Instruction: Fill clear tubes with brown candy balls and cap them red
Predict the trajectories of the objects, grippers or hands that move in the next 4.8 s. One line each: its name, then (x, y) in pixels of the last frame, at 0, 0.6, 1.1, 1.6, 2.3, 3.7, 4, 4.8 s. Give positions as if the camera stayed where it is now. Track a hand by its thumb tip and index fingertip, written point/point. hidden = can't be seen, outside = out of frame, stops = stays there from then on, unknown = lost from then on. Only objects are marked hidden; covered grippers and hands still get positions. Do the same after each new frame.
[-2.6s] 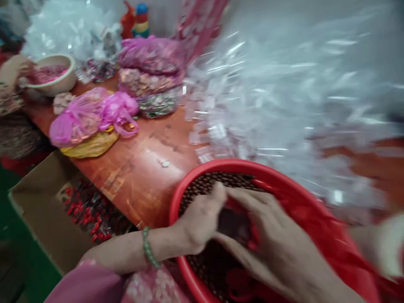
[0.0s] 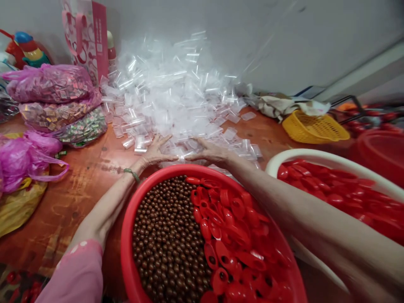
bunch of clear plastic tubes: (181, 148) (187, 140) (208, 169) (196, 203) (195, 208) (195, 202) stops
clear plastic tube: hidden hidden hidden hidden hidden (165, 267) (152, 295) outside
right hand: (187, 156)/(189, 139) (193, 141)/(194, 122) (220, 173)/(217, 138) (202, 198)/(193, 182) (202, 202)/(193, 183) (211, 298)/(205, 291) (170, 276)/(165, 249) outside

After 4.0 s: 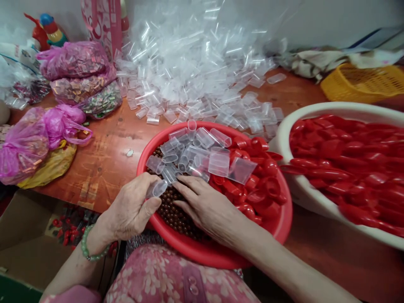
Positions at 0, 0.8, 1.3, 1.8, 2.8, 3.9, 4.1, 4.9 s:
clear plastic tube: (158, 189) (181, 206) (201, 206) (196, 205) (185, 203) (183, 202) (186, 199) (190, 208)
red plastic cap: hidden hidden hidden hidden (215, 238) (215, 238) (211, 239) (206, 199)
left hand: (162, 197)/(165, 189) (182, 216)/(181, 192) (166, 198)/(165, 177) (167, 204)/(168, 180) (202, 215)/(195, 190) (204, 215)/(187, 200) (208, 212)/(192, 201) (206, 218)/(205, 209)
right hand: (174, 198)/(171, 184) (182, 220)/(180, 199) (205, 209)/(211, 216) (189, 205)/(182, 202) (209, 205)/(197, 190) (232, 222)/(223, 222) (225, 241)/(217, 246) (213, 205)/(218, 207)

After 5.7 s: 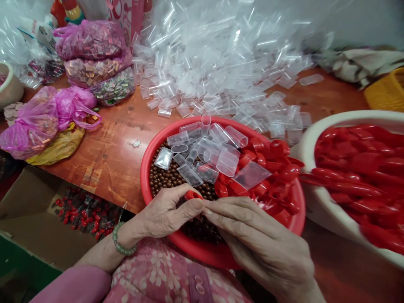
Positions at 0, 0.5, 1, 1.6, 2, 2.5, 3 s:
clear plastic tube: (186, 205) (189, 208) (188, 205) (185, 208) (159, 216) (127, 226) hidden
red plastic cap: (193, 196) (194, 199) (192, 192) (170, 204) (156, 211) (138, 220) hidden
left hand: (208, 203)/(200, 211) (202, 201)/(202, 210) (210, 223)/(212, 192) (187, 180)/(216, 190) (191, 182)/(223, 202) (131, 200)/(153, 202) (104, 204)/(100, 188)
right hand: (216, 219)/(200, 215) (211, 211)/(217, 195) (195, 204)/(195, 181) (182, 204)/(187, 181) (199, 220)/(194, 192) (189, 200)/(182, 184) (186, 173)/(186, 163)

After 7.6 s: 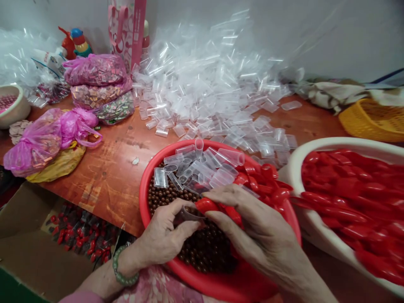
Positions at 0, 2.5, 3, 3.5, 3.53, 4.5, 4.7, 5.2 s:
clear plastic tube: (189, 216) (200, 240) hidden hidden hidden hidden hidden hidden
red plastic cap: (206, 205) (197, 212) (154, 253) hidden hidden hidden hidden hidden
right hand: (211, 209)/(205, 202) (199, 248)/(196, 223) (194, 253)/(183, 231) (201, 207)/(196, 201) (192, 204)/(189, 198) (165, 195)/(155, 194) (172, 206)/(160, 203) (170, 221)/(169, 221)

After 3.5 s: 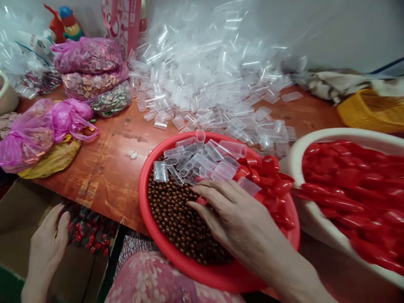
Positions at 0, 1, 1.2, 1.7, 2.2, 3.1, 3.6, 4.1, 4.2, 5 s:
clear plastic tube: (160, 172) hidden hidden hidden (177, 205) (169, 206) (172, 210) (178, 205) (177, 205) (177, 213)
red plastic cap: (201, 201) (201, 201) (201, 201) (201, 201) (201, 201) (201, 201) (201, 201) (208, 201) (209, 207) (206, 210)
left hand: (68, 217)/(69, 207) (182, 236)/(157, 183) (179, 233)/(160, 189) (180, 223)/(167, 201) (197, 231)/(174, 184) (175, 209)/(181, 197) (181, 218)/(188, 211) (192, 215)/(190, 204) (193, 214)/(190, 203) (198, 231)/(195, 217)
right hand: (193, 198)/(189, 193) (164, 189)/(153, 188) (171, 201)/(159, 197) (170, 216)/(168, 215) (173, 203)/(168, 204) (204, 214)/(175, 212) (244, 216)/(232, 210) (218, 208)/(202, 207) (217, 207)/(203, 204) (187, 217)/(189, 218)

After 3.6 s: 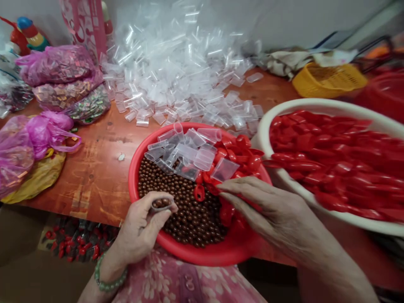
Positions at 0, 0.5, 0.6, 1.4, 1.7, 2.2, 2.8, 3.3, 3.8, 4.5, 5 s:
clear plastic tube: (162, 205) (166, 199) (165, 199) (166, 207) (167, 206) (166, 201) (161, 194) (156, 192) (165, 199) (176, 205) (182, 210)
red plastic cap: (199, 193) (196, 190) (197, 195) (192, 198) (202, 198) (197, 201) (190, 207) (184, 201) (190, 204) (176, 195) (181, 203)
left hand: (172, 212)/(177, 203) (181, 206)/(179, 196) (181, 205)/(179, 195) (189, 220)/(185, 207) (185, 215)/(183, 208) (183, 213)/(183, 205) (186, 197)/(177, 193) (180, 190)/(172, 191) (191, 201)/(184, 202) (199, 212)/(200, 208) (198, 217)/(197, 215)
right hand: (227, 197)/(216, 193) (206, 194)/(193, 196) (204, 193)/(192, 193) (177, 209)/(180, 209) (185, 215)/(182, 205) (180, 211)/(190, 211) (181, 212)/(168, 171) (199, 210)/(180, 191) (190, 211)/(192, 201) (185, 198)/(173, 194) (188, 208)/(176, 205)

